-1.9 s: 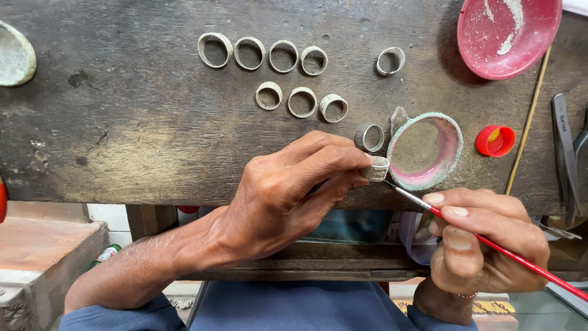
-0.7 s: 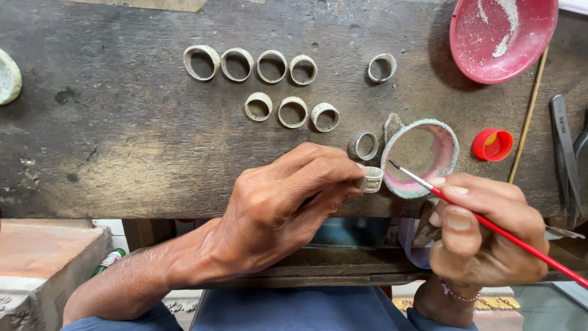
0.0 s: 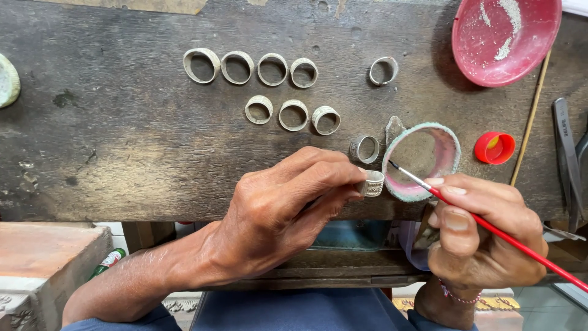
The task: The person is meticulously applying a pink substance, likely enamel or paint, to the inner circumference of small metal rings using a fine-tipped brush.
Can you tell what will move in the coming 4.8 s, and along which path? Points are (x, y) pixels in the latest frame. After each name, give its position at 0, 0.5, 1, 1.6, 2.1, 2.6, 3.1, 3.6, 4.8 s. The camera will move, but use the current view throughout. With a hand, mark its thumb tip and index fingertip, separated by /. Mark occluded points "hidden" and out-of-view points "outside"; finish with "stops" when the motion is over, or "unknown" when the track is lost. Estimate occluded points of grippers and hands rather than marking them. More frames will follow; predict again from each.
thin red paintbrush: (489, 227) (491, 227) (486, 255) (483, 258) stops
right hand: (457, 203)/(456, 195) (474, 212)/(473, 205) (459, 235)/(465, 231) (450, 237)/(453, 229) (450, 238)/(455, 231) (452, 238)/(456, 232) (463, 249)/(465, 235) (458, 241)/(450, 227) (455, 246)/(449, 228)

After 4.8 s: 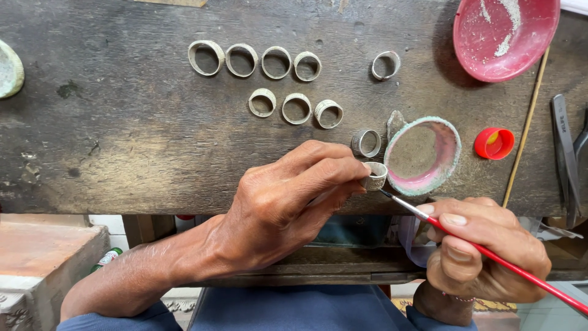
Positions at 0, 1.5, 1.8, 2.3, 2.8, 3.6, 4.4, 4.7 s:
thin red paintbrush: (483, 250) (496, 253) (495, 253) (491, 235) stops
right hand: (456, 237)/(450, 220) (473, 233)/(476, 223) (471, 238)/(468, 223) (469, 222)/(463, 208) (463, 224)/(462, 209) (467, 222)/(463, 208) stops

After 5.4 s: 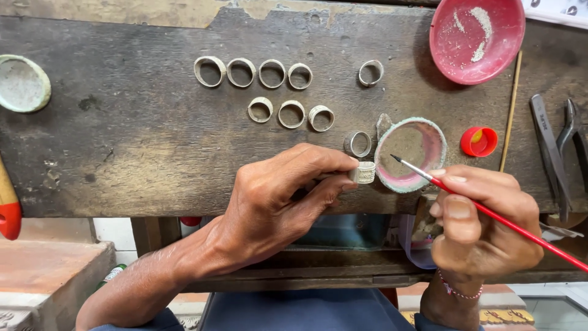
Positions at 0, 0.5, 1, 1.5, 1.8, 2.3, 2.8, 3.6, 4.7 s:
thin red paintbrush: (489, 212) (483, 208) (484, 210) (474, 231) (474, 230) (472, 231) (473, 231) (477, 232) (471, 239)
right hand: (455, 192)/(461, 186) (447, 181)/(445, 175) (455, 196)/(458, 187) (450, 215)/(451, 209) (447, 215)/(447, 209) (444, 212)/(442, 208) (446, 214)/(443, 209) (453, 216)/(453, 210) (443, 218)/(438, 211)

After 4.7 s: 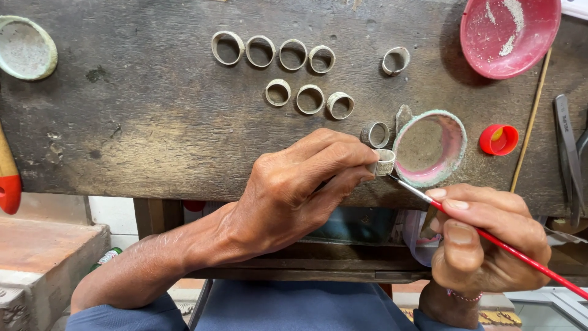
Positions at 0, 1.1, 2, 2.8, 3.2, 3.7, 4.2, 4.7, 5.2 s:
right hand: (460, 215)/(455, 207) (464, 218)/(461, 211) (474, 222)/(474, 214) (474, 227)/(471, 214) (469, 224)/(463, 212) (464, 221)/(454, 209) (471, 223)/(465, 212) (466, 220)/(456, 209) (470, 224)/(463, 212)

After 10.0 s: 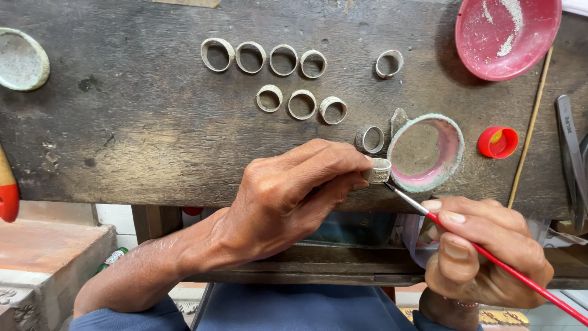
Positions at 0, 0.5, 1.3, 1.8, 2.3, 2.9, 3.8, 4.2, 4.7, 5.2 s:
thin red paintbrush: (487, 254) (487, 254) (499, 263) (498, 264) (494, 264) (490, 264) (484, 264) stops
right hand: (465, 230)/(453, 222) (465, 233)/(454, 222) (471, 237)/(464, 226) (470, 232)/(467, 230) (469, 231)/(465, 233) (464, 235)/(462, 229) (457, 233)/(455, 230) (458, 233)/(457, 232) (459, 239)/(457, 233) (461, 243)/(460, 234)

